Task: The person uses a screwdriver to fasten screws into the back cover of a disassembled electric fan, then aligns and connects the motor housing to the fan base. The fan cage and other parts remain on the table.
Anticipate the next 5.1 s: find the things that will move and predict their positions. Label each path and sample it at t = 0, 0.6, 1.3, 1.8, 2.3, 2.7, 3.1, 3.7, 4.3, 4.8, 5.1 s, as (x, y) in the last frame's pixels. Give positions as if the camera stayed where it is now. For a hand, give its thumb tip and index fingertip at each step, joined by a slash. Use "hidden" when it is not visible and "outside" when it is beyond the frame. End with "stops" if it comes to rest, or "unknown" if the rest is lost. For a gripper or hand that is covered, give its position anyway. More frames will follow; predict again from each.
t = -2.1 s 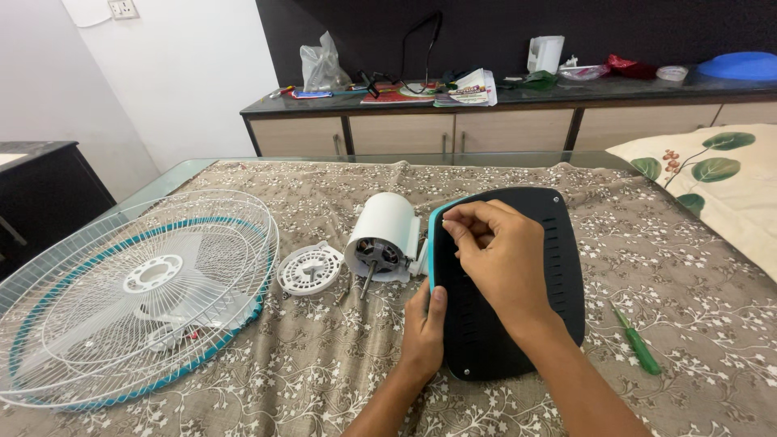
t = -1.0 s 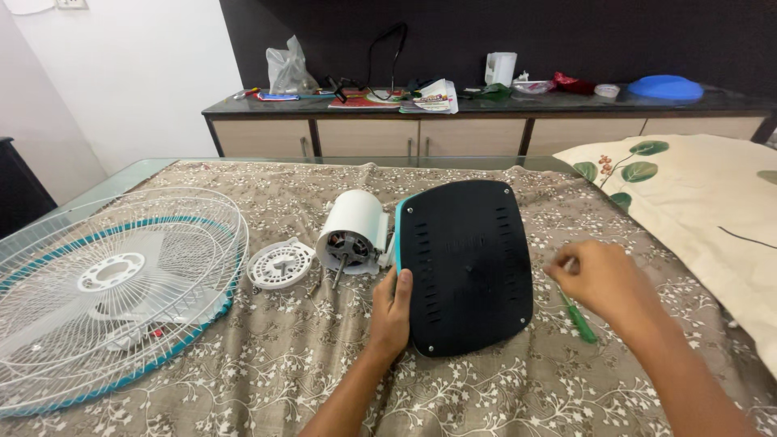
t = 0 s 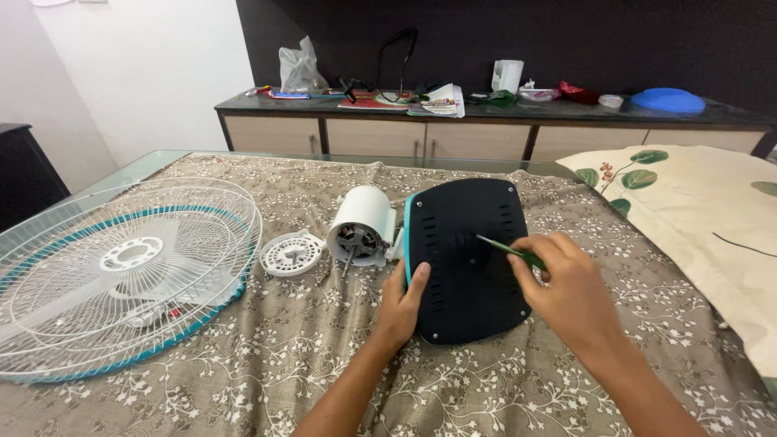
green-handled screwdriver: (520, 254) (447, 214) (444, 215) (434, 207) (430, 206) (422, 205) (437, 208) (441, 202) (439, 206) (448, 210) (434, 205)
left hand: (424, 265)/(425, 251) (424, 265)/(427, 255) (427, 267)/(411, 251) (426, 267)/(417, 254) (425, 265)/(416, 248) (421, 262)/(412, 242) (451, 283)/(423, 252) stops
right hand: (513, 261)/(517, 251) (449, 218)/(454, 211) (449, 220)/(454, 212) (438, 209)/(462, 215) (459, 213)/(448, 204) (423, 208)/(464, 221) (452, 218)/(457, 201) (439, 185)/(472, 200) (437, 216)/(458, 206) (453, 219)/(462, 195) (452, 208)/(454, 203)

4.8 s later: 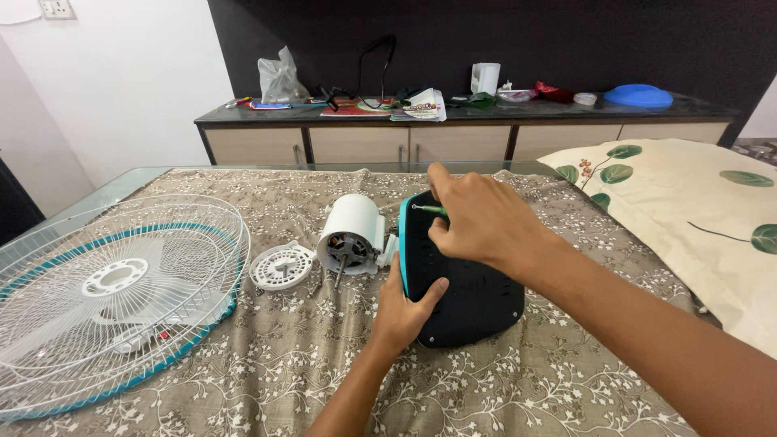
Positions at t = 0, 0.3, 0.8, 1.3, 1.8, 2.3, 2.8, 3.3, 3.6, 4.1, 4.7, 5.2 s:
green-handled screwdriver: (438, 211) (424, 207) (430, 204) (423, 196) (426, 208) (424, 205) (431, 207) (426, 208) (428, 209) (442, 218) (551, 271) (526, 279)
left hand: (445, 282)/(419, 255) (445, 281)/(417, 250) (444, 282)/(414, 251) (445, 278)/(415, 247) (445, 282)/(417, 253) (445, 281)/(412, 248) (444, 284)/(414, 249) (444, 283)/(406, 249) (444, 284)/(412, 252) (446, 284)/(418, 251) (426, 270)/(415, 249) (449, 286)/(422, 257)
right hand: (443, 220)/(451, 196) (442, 209)/(444, 204) (429, 208)/(443, 195) (425, 207)/(449, 205) (444, 208)/(439, 198) (428, 208)/(443, 208) (436, 210)/(445, 200) (435, 210)/(441, 207) (431, 211)/(440, 212) (432, 216)/(453, 239) (525, 263)/(529, 271) (493, 292)/(500, 275)

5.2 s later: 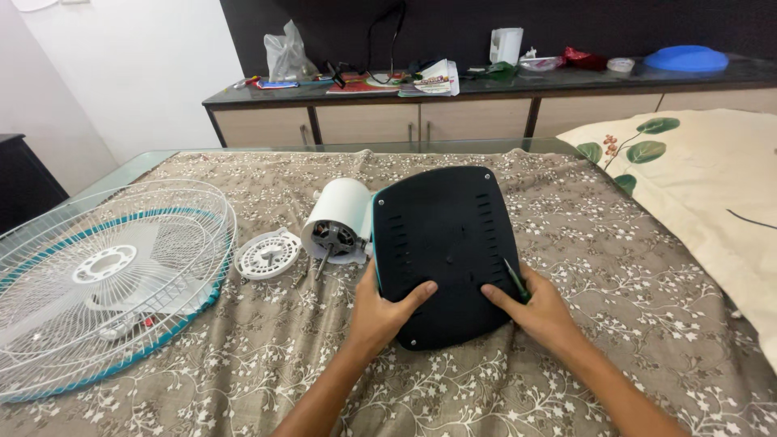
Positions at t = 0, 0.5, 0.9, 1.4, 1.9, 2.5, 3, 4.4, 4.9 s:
teal fan base with black bottom cover: (447, 259) (446, 260) (447, 260) (473, 255) (509, 217) (540, 225) (535, 236) (577, 241) (573, 235)
green-handled screwdriver: (517, 282) (516, 288) (620, 280) (652, 310) stops
white fan motor housing: (338, 221) (338, 221) (338, 221) (338, 221) (338, 221) (338, 221) (343, 225) (348, 242) (356, 242)
small silver screw: (381, 202) (384, 203) (384, 204) (422, 204) hidden hidden hidden hidden hidden
left hand: (431, 287)/(406, 253) (434, 285)/(407, 254) (396, 270)/(406, 262) (414, 277)/(426, 262) (435, 278)/(437, 265) (375, 270)/(365, 262) (390, 275)/(365, 255) (409, 282)/(378, 262) (414, 288)/(399, 268)
right hand: (487, 292)/(499, 272) (489, 288)/(503, 273) (620, 286)/(625, 272) (446, 345)/(506, 243) (510, 293)/(543, 235) (559, 267)/(596, 226) (543, 269)/(590, 240) (631, 271)/(669, 261) (605, 274)/(655, 258)

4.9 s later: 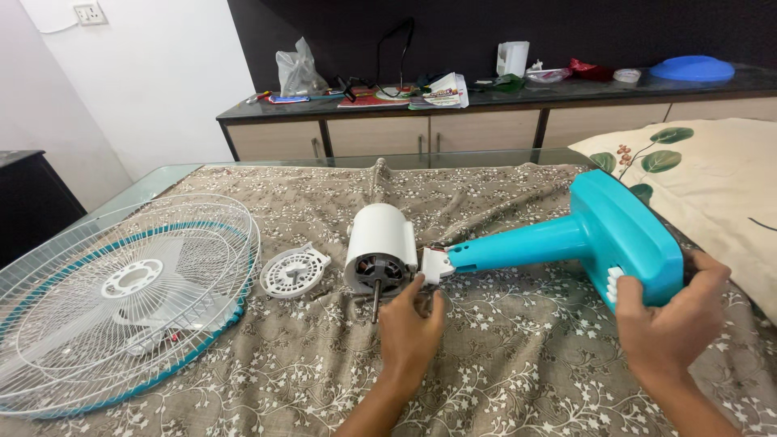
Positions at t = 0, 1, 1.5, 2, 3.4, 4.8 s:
teal fan base with black bottom cover: (597, 240) (591, 246) (591, 246) (591, 246) (638, 266) (645, 271)
white fan motor housing: (380, 249) (380, 241) (380, 241) (380, 241) (392, 268) (389, 269)
left hand: (438, 295)/(421, 275) (354, 247)/(348, 230) (347, 240)/(345, 226) (329, 226)/(340, 233) (352, 298)/(350, 267) (457, 305)/(469, 292)
right hand: (632, 279)/(684, 262) (481, 349)/(482, 291) (477, 352)/(483, 298) (507, 279)/(528, 268) (575, 252)/(567, 257) (580, 271)/(570, 305)

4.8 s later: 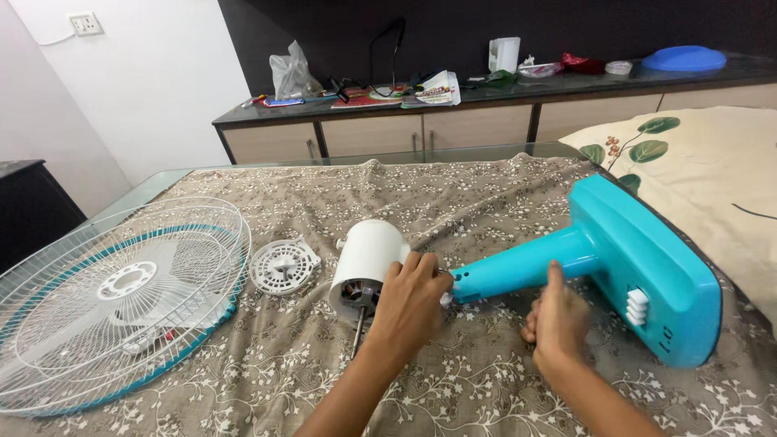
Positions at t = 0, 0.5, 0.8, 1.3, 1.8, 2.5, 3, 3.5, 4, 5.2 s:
left hand: (434, 300)/(446, 287) (421, 286)/(426, 271) (416, 274)/(412, 269) (423, 278)/(418, 271) (430, 290)/(434, 284) (433, 290)/(432, 285) (436, 290)/(437, 284) (437, 293)/(435, 287) (432, 293)/(439, 291) (431, 299)/(441, 295)
right hand: (555, 265)/(547, 298) (471, 296)/(482, 316) (456, 306)/(462, 286) (435, 300)/(440, 291) (444, 298)/(443, 286) (447, 300)/(448, 284) (449, 297)/(449, 285) (446, 300)/(447, 286) (451, 295)/(449, 304) (457, 302)/(453, 311)

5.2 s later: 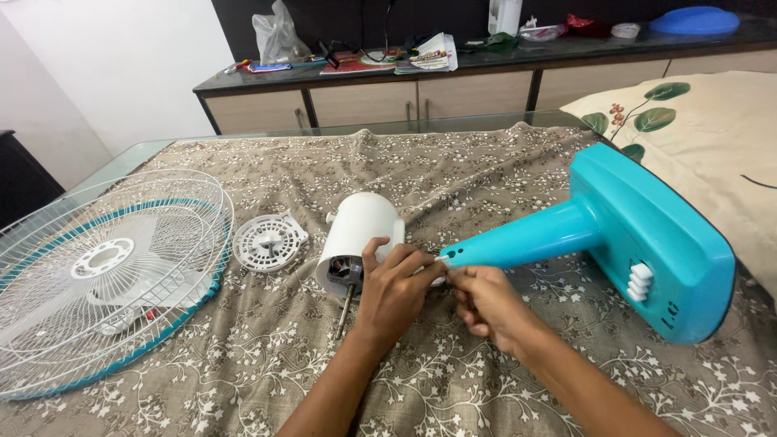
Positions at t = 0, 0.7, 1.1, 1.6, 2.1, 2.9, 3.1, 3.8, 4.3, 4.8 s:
right hand: (456, 275)/(453, 284) (452, 278)/(451, 260) (450, 276)/(451, 273) (450, 282)/(453, 297) (450, 275)/(451, 261) (453, 282)/(456, 265) (457, 272)/(459, 255) (454, 281)/(452, 289) (460, 275)/(462, 264) (448, 272)/(450, 263)

